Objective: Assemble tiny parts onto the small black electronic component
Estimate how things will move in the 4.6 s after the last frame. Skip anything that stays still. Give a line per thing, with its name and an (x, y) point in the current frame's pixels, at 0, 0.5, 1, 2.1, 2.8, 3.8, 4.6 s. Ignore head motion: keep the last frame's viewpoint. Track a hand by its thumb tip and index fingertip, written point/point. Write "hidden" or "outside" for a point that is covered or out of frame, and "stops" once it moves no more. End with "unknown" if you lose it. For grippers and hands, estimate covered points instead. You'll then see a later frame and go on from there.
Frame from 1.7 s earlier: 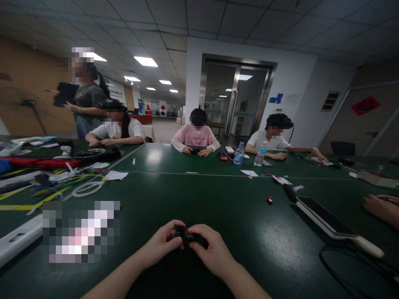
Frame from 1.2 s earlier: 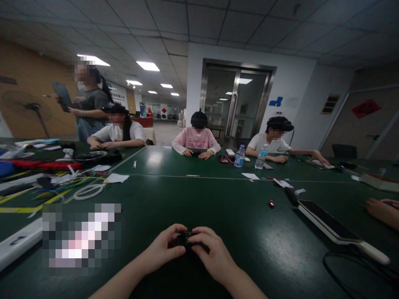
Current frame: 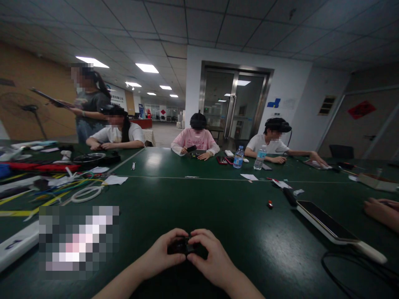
tiny metallic part: (190, 247) (194, 243) (202, 231) (218, 221) (219, 223) (193, 241) (190, 246)
right hand: (192, 258)/(188, 245) (194, 251)/(192, 242) (203, 237)/(202, 229) (216, 224)/(218, 219) (216, 225)/(219, 220) (195, 247)/(193, 239) (191, 261)/(187, 250)

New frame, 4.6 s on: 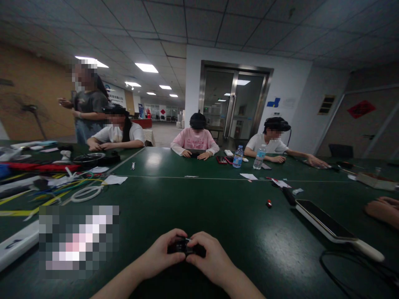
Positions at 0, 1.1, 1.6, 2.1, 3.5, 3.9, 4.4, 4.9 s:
small black electronic component: (181, 246) (183, 240) (185, 240) (186, 237) (187, 237) (186, 239) (187, 237) (188, 236)
tiny metallic part: (189, 245) (188, 238) (188, 241) (190, 238) (190, 237) (189, 240) (189, 238) (191, 237)
left hand: (185, 259)/(189, 240) (181, 251)/(187, 233) (181, 249)/(186, 230) (180, 246)/(185, 231) (178, 247)/(184, 226) (182, 252)/(187, 232) (182, 249)/(186, 229) (182, 247)/(185, 230)
right hand: (190, 259)/(186, 249) (193, 251)/(189, 244) (194, 249)/(190, 234) (196, 248)/(192, 231) (196, 246)/(193, 229) (195, 249)/(192, 231) (196, 247)/(193, 229) (197, 245)/(195, 228)

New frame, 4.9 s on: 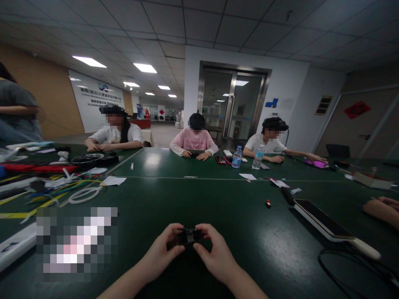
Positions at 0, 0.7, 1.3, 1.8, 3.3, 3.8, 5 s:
small black electronic component: (188, 237) (183, 244) (183, 245) (186, 237) (183, 234) (183, 234) (183, 242)
tiny metallic part: (191, 238) (189, 244) (190, 244) (203, 229) (218, 218) (211, 222) (189, 245)
left hand: (182, 248)/(185, 231) (183, 255)/(187, 234) (184, 259)/(189, 237) (182, 251)/(186, 232) stops
right hand: (197, 246)/(194, 228) (194, 255)/(189, 242) (193, 259)/(190, 247) (203, 235)/(202, 228) (221, 221)/(217, 213) (211, 227)/(210, 218) (192, 254)/(185, 241)

